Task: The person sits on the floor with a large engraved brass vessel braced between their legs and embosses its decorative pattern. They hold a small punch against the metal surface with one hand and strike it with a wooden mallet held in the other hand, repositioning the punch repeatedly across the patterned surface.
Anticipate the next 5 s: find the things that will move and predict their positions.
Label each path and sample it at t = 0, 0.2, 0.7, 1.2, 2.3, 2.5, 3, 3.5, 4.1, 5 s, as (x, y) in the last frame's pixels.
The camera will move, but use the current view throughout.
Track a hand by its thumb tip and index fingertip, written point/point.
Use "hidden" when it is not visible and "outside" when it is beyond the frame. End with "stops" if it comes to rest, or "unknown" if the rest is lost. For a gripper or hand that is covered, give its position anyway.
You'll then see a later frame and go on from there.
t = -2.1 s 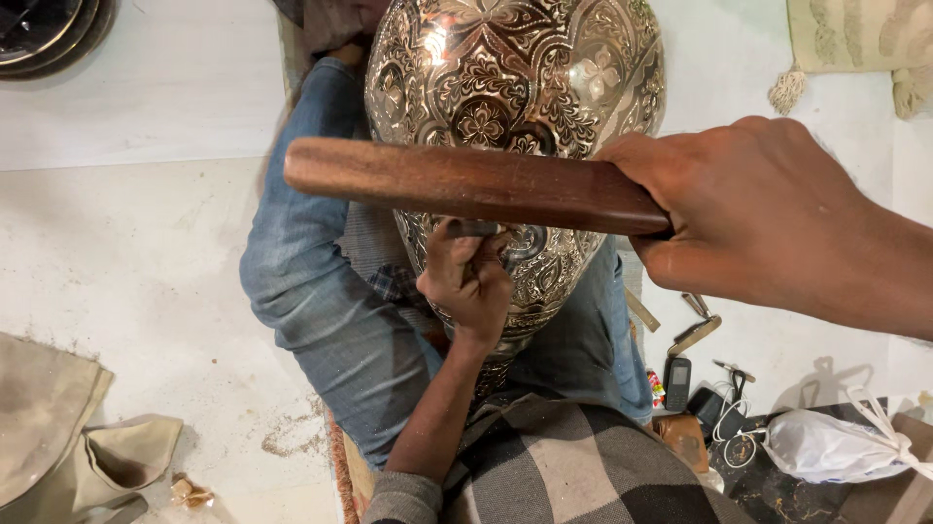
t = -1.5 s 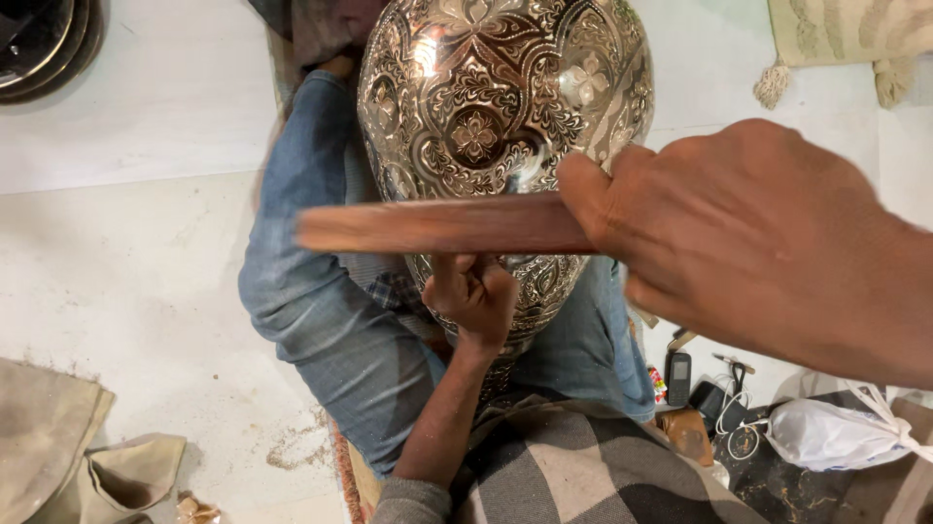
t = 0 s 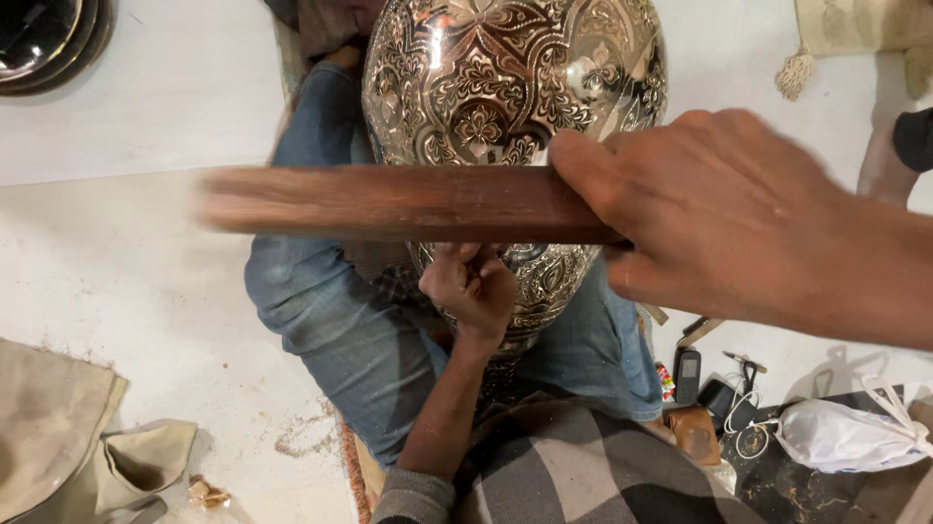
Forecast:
wooden mallet stick: (423, 204) (408, 200) (467, 203) (466, 177) (475, 188) (396, 198) (423, 215) (385, 214) (433, 211) (470, 204)
small dark metal punch: hidden hidden hidden (507, 224) (473, 227) hidden hidden hidden hidden hidden
left hand: (478, 243)/(472, 212) (480, 237)/(479, 218) (483, 233)/(489, 226) (490, 229)/(492, 207) (482, 227)/(469, 218) (482, 229)/(459, 212) (481, 243)/(461, 216) (479, 238)/(464, 215) (480, 238)/(460, 208) (489, 241)/(467, 204)
right hand: (643, 240)/(613, 171) (645, 242)/(613, 162) (636, 245)/(586, 161) (669, 229)/(649, 172) (663, 224)/(624, 163) (633, 230)/(585, 160) (607, 224)/(584, 156) (594, 208)/(579, 151) (609, 223)/(590, 163) (620, 216)/(599, 145)

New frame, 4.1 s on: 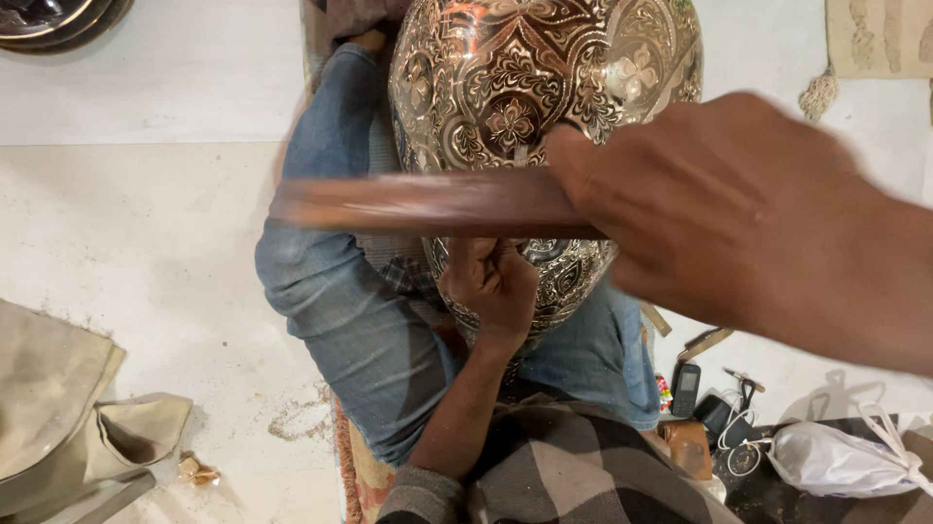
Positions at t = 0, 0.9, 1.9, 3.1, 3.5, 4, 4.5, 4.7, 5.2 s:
wooden mallet stick: (459, 204) (497, 200) (641, 220) (648, 157) (645, 187) (643, 165) (659, 180) (635, 179) (783, 128)
left hand: (498, 236)/(481, 203) (507, 239)/(489, 200) (518, 225)/(572, 193) (520, 220)/(576, 188) (522, 214)/(578, 179) (520, 218)/(586, 182) (524, 220)/(592, 183) (524, 217)/(593, 185) (532, 215)/(601, 185)
right hand: (639, 231)/(625, 168) (651, 223)/(636, 149) (617, 297)/(633, 280) (659, 257)/(680, 241) (694, 249)/(711, 237) (697, 251)/(707, 239) (690, 253)/(707, 237) (685, 255)/(696, 239) (681, 249)/(695, 241)

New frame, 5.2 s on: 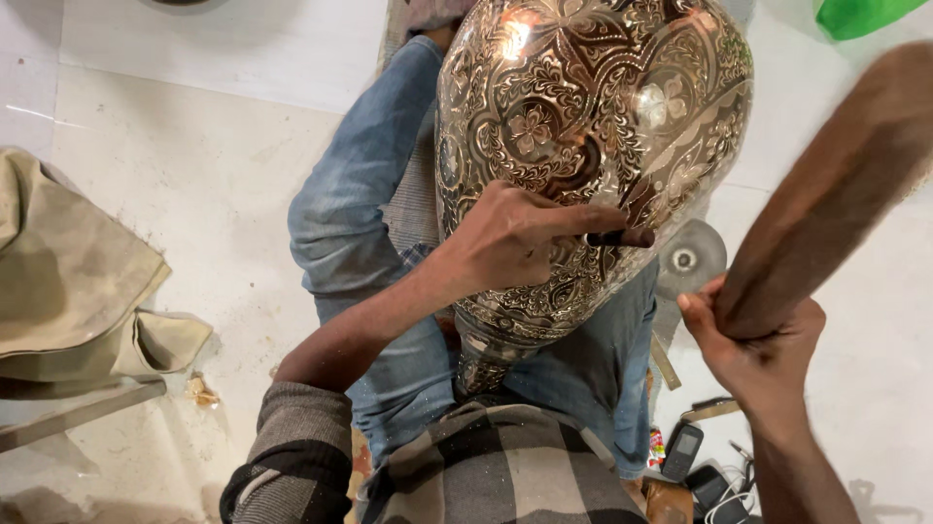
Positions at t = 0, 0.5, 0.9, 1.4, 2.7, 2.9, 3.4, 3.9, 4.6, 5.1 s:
wooden mallet stick: (828, 196) (681, 215) (684, 313) (700, 305) (742, 291) (760, 313) (712, 308) (768, 380) (751, 337) (779, 382)
small dark metal punch: (617, 237) (601, 230) (589, 178) (614, 268) (616, 272) (618, 272) (620, 277) (617, 282) (622, 253) (612, 268)
left hand: (550, 231)/(621, 216) (556, 219)/(604, 203) (546, 199)/(588, 164) (583, 235)/(621, 255) (586, 236)/(608, 256) (594, 235)/(607, 259) (591, 228)/(599, 252) (595, 230)/(616, 264) (592, 229)/(619, 251) (581, 221)/(606, 251)
right hand: (693, 300)/(709, 295) (691, 319)/(709, 317) (593, 362)/(607, 359) (609, 351)/(625, 348) (642, 332)/(656, 340) (640, 332)/(653, 341) (635, 332)/(653, 341) (643, 332)/(657, 343) (614, 346)/(641, 347) (646, 336)/(678, 346)

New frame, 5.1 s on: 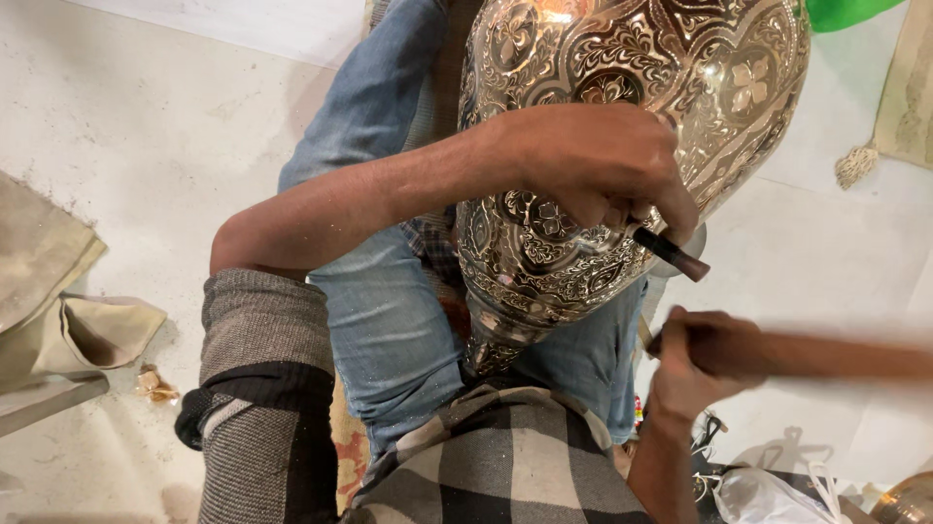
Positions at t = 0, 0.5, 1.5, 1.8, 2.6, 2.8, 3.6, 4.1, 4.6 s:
wooden mallet stick: (802, 357) (795, 336) (768, 326) (791, 386) (768, 290) (729, 288) (784, 335) (770, 312) (790, 354)
small dark metal punch: (668, 252) (666, 256) (661, 264) (660, 265) (679, 260) (698, 194) (661, 233) (665, 236) (663, 241)
left hand: (635, 203)/(663, 234) (635, 204)/(667, 239) (640, 207)/(657, 241) (629, 205)/(652, 242) (652, 209)/(682, 242) (625, 189)/(688, 181) (583, 189)/(671, 208) (589, 195)/(675, 210) (600, 201)/(671, 220)
right hand: (670, 314)/(702, 324) (656, 303)/(684, 308) (654, 307)/(697, 310) (658, 301)/(678, 315) (645, 304)/(652, 314) (613, 318)/(630, 318) (676, 320)/(703, 326) (695, 313)/(719, 333) (693, 315)/(722, 327)

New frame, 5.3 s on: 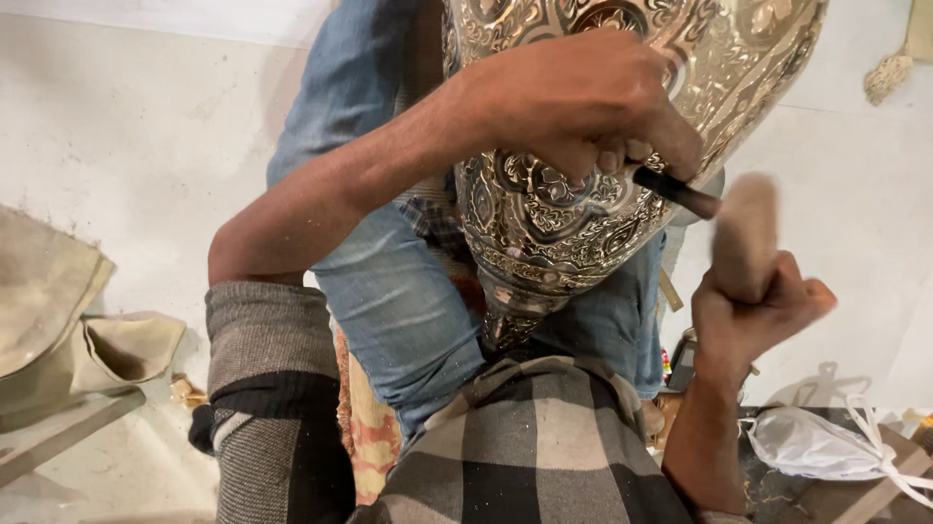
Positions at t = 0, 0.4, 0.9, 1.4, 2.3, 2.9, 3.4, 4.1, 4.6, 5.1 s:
wooden mallet stick: (746, 245) (756, 241) (792, 278) (740, 256) (721, 126) (749, 97) (875, 68) (720, 52) (687, 57) (808, 52)
small dark metal punch: (675, 191) (673, 197) (687, 203) (685, 196) (457, 112) (649, 106) (643, 98) (635, 106) (628, 110) (639, 107)
left hand: (613, 150)/(693, 174) (608, 148)/(692, 177) (644, 139)/(697, 177) (623, 149)/(698, 167) (497, 145)/(477, 92) (572, 100)/(642, 72) (576, 104)/(644, 65) (569, 101)/(647, 68) (566, 104)/(642, 64) (568, 102)/(643, 72)
right hand: (712, 265)/(739, 274) (719, 262)/(743, 276) (689, 259)/(721, 284) (681, 266)/(713, 275) (669, 245)/(711, 227) (724, 239)/(764, 209) (787, 213)/(822, 169) (777, 194)/(829, 148) stops

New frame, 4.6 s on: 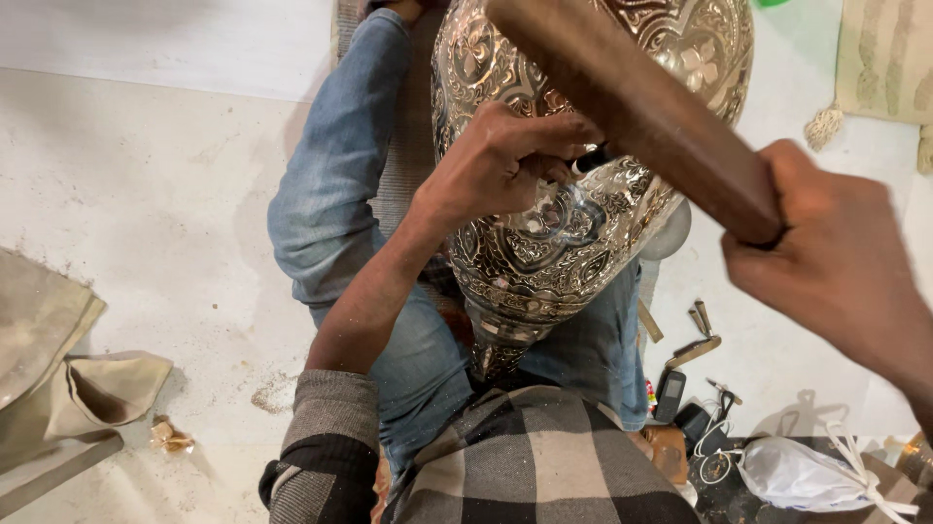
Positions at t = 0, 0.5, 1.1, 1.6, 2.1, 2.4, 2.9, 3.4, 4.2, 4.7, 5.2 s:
wooden mallet stick: (639, 116) (735, 113) (646, 119) (722, 116) (738, 124) (763, 123) (780, 86) (592, 102) (596, 82) (588, 92) (605, 91)
small dark metal punch: (593, 159) (602, 156) (595, 162) (623, 167) (621, 165) (572, 126) (565, 133) (559, 145) (565, 141) (566, 148) (571, 147)
left hand: (540, 154)/(601, 121) (542, 152)/(603, 128) (544, 154)/(602, 133) (557, 156)/(620, 140) (559, 157)/(621, 138) (534, 147)/(577, 103) (536, 151)/(569, 104) (540, 151)/(565, 96) (529, 152)/(572, 112) stops
right hand: (720, 224)/(759, 188) (726, 226)/(757, 191) (709, 220)/(739, 187) (703, 245)/(726, 217) (702, 237)/(730, 222) (684, 263)/(702, 231) (700, 221)/(733, 176) (710, 213)/(739, 162) (722, 208)/(745, 147) (705, 201)/(740, 148) (711, 205)/(746, 158)

